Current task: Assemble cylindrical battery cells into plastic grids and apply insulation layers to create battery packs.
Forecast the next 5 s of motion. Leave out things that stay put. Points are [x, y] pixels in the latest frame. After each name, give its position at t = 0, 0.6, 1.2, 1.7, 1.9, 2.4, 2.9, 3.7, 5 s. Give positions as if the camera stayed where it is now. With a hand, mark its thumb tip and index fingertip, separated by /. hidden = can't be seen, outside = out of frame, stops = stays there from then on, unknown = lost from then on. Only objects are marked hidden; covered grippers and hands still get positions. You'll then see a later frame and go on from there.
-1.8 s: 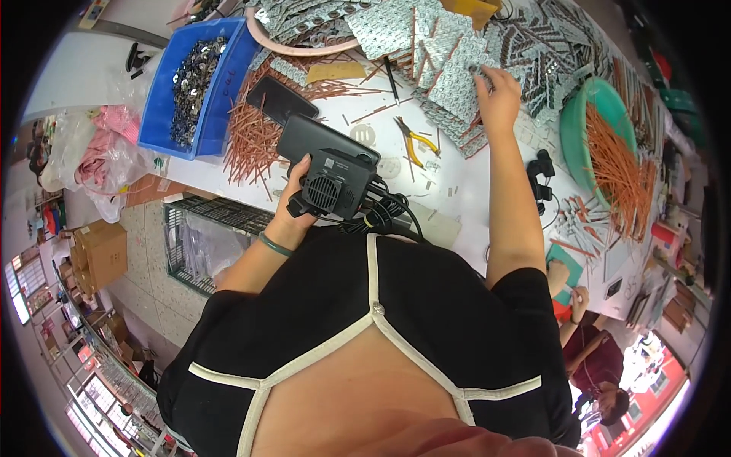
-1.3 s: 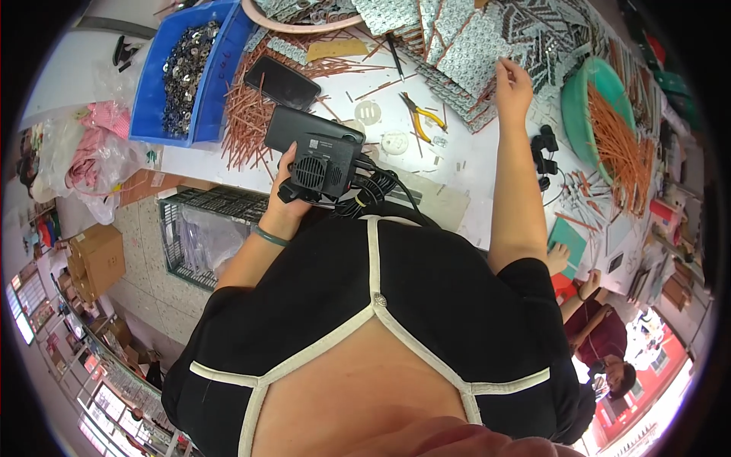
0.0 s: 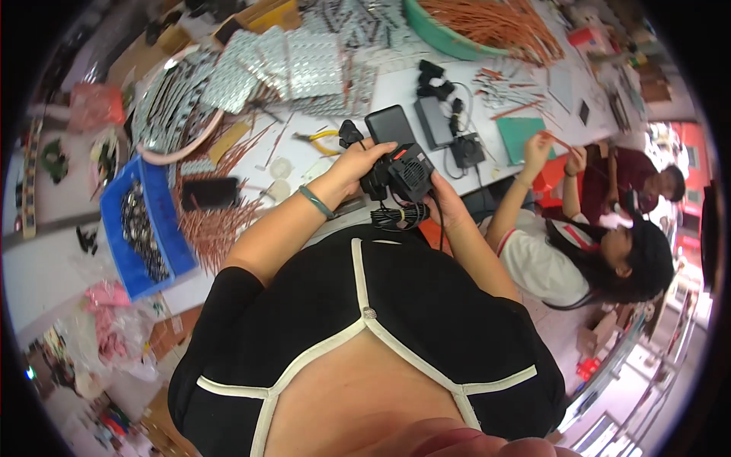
black device with cooling fan and cables: [400, 158] [420, 145] [422, 130] [425, 140] stops
left hand: [395, 145]/[396, 150] [407, 135]/[401, 151] [409, 109]/[388, 129] [412, 126]/[390, 126] [404, 126]/[381, 120] [284, 269]/[295, 271] [305, 316]/[290, 330] [294, 221]/[303, 209] [295, 276]/[292, 269]
right hand: [433, 170]/[412, 163] [437, 163]/[427, 152] [437, 144]/[430, 136] [428, 156]/[437, 148] [431, 158]/[437, 152] [458, 154]/[446, 146] [466, 146]/[457, 149] [555, 319]/[555, 319] [294, 87]/[299, 67]

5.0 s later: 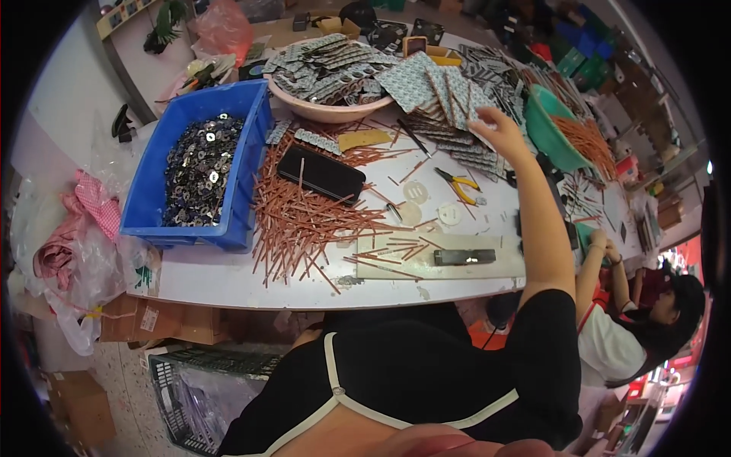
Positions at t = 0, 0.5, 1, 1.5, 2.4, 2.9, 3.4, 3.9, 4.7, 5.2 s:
white circuit board panel with round parts: [481, 112] [481, 116] [469, 109] [481, 196] [457, 212] [474, 233] [470, 242] [434, 191] [404, 210] [413, 208]
left hand: [322, 341]/[319, 333] [317, 355]/[318, 353] [387, 349]/[392, 325] [447, 267]/[432, 215] [436, 233]/[434, 236] [452, 252]/[443, 251] [444, 256]/[441, 248] [412, 214]/[411, 209] [384, 237]/[384, 227] [390, 238]/[389, 227]
right hand: [472, 127]/[477, 115] [483, 117]/[497, 122] [471, 128]/[485, 129] [509, 205]/[513, 190] [501, 235]/[501, 216] [488, 252]/[489, 241] [487, 254]/[489, 242] [495, 230]/[488, 219] [506, 154]/[507, 148] [512, 157]/[513, 153]

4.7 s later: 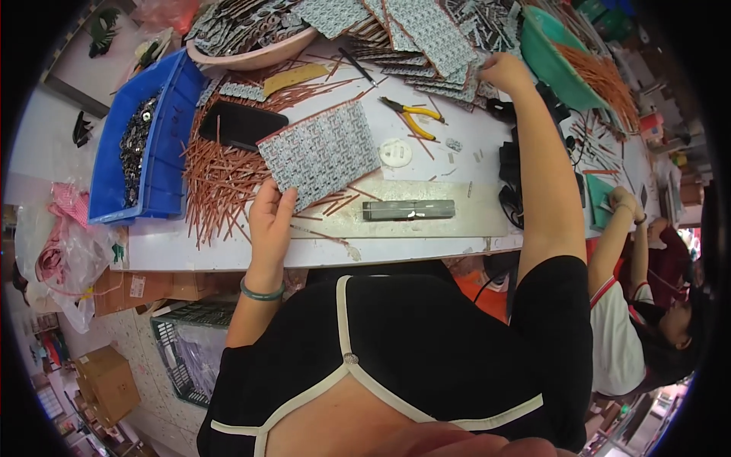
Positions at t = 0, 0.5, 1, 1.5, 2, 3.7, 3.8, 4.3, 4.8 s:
white circuit board panel with round parts: [320, 153] [336, 150] [290, 133] [481, 144] [412, 171] [387, 155] [375, 152] [305, 145] [379, 196]
left hand: [293, 189]/[296, 177] [310, 188]/[311, 174] [278, 178]/[275, 159] [367, 193]/[347, 138] [383, 196]/[381, 181] [353, 171]/[357, 155] [335, 174]/[347, 163] [290, 188]/[281, 161] [364, 244]/[363, 202]
right hand: [484, 76]/[487, 69] [501, 82]/[503, 78] [472, 134]/[470, 114] [482, 193]/[481, 162] [449, 194]/[456, 185] [382, 210]/[379, 170] [364, 210]/[358, 171] [443, 205]/[443, 195] [455, 167]/[416, 160]

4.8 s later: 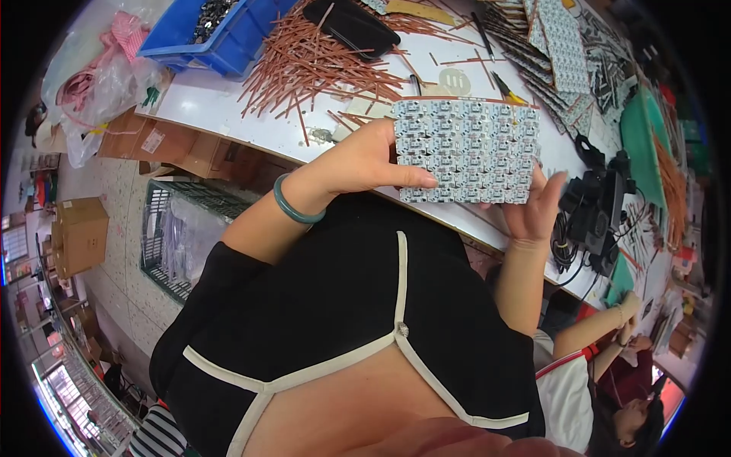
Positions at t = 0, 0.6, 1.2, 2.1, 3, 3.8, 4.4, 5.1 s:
white circuit board panel with round parts: [466, 150] [479, 167] [460, 182] [480, 167] [481, 169] [519, 114] [491, 158] [495, 152]
left hand: [437, 184]/[451, 146] [421, 107]/[444, 116] [427, 124]/[439, 136] [437, 114]/[458, 117] [441, 126]/[462, 125] [486, 162]/[507, 125] [445, 95]/[471, 108] [454, 135]/[462, 105]
right hand: [542, 166]/[510, 140] [513, 189]/[509, 165] [502, 196]/[495, 166] [511, 197]/[514, 168] [518, 192]/[524, 164] [520, 187]/[542, 141] [541, 173]/[534, 152] [511, 190]/[513, 155]

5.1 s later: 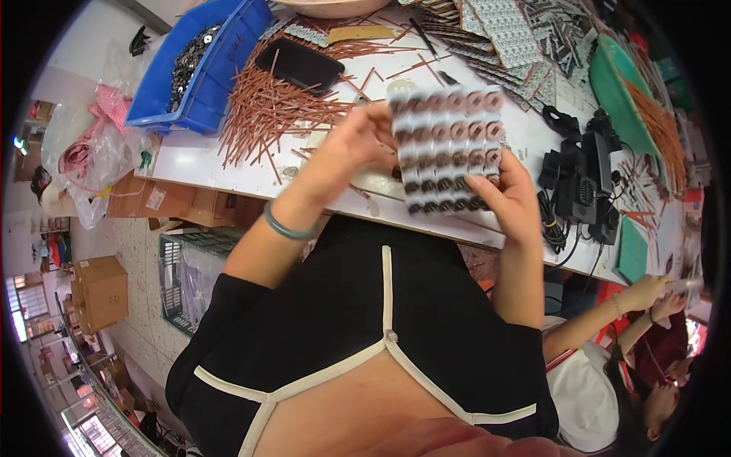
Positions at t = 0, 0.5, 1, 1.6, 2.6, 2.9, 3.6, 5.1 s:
white circuit board panel with round parts: [447, 150] [448, 165] [442, 177] [414, 179] [405, 148] [402, 142] [416, 207] [442, 151]
narrow circuit board piece with two rows of round parts: hidden hidden hidden hidden [472, 167] [495, 126] [505, 137] [505, 137]
left hand: [392, 145]/[400, 114] [412, 133]/[417, 123] [422, 149]/[429, 120] [411, 153]/[410, 140] [400, 130]/[409, 111] [391, 124]/[400, 108] [397, 167]/[421, 184] [430, 169]/[430, 148]
right hand: [471, 183]/[467, 147] [476, 178]/[486, 145] [452, 176]/[463, 147] [425, 191]/[437, 157] [480, 164]/[476, 133] [503, 118]/[519, 100] [431, 213]/[430, 205] [452, 165]/[458, 143]

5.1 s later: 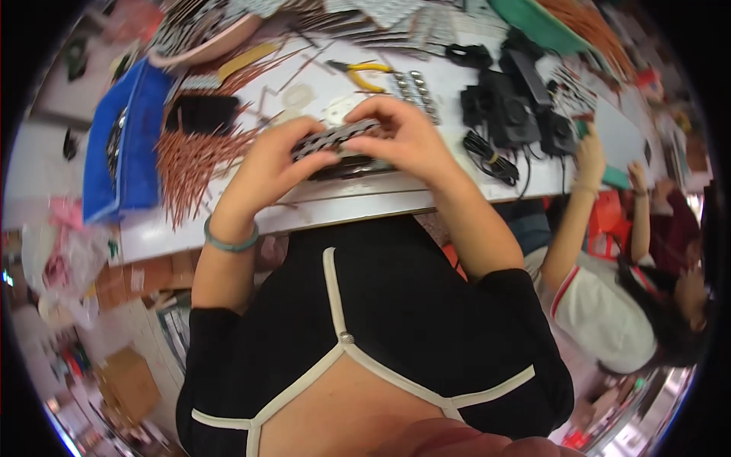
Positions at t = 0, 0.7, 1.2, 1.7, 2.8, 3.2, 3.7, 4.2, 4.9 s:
white circuit board panel with round parts: [336, 138] [274, 107] [314, 131] [313, 113] [339, 105] [337, 120] [337, 112] [337, 113] [336, 95]
left hand: [331, 161]/[324, 141] [274, 115]/[268, 109] [308, 142]/[302, 127] [309, 127]/[303, 108] [334, 121]/[330, 100] [319, 136]/[320, 112] [318, 127]/[319, 108] [324, 131]/[326, 98] [303, 95]/[323, 87]
right hand: [351, 147]/[350, 123] [522, 22]/[542, 12] [531, 13]/[548, 6] [396, 124]/[389, 94] [356, 99]/[357, 75] [364, 129]/[355, 107] [366, 121]/[357, 101] [355, 109]/[347, 98] [356, 103]/[352, 82]

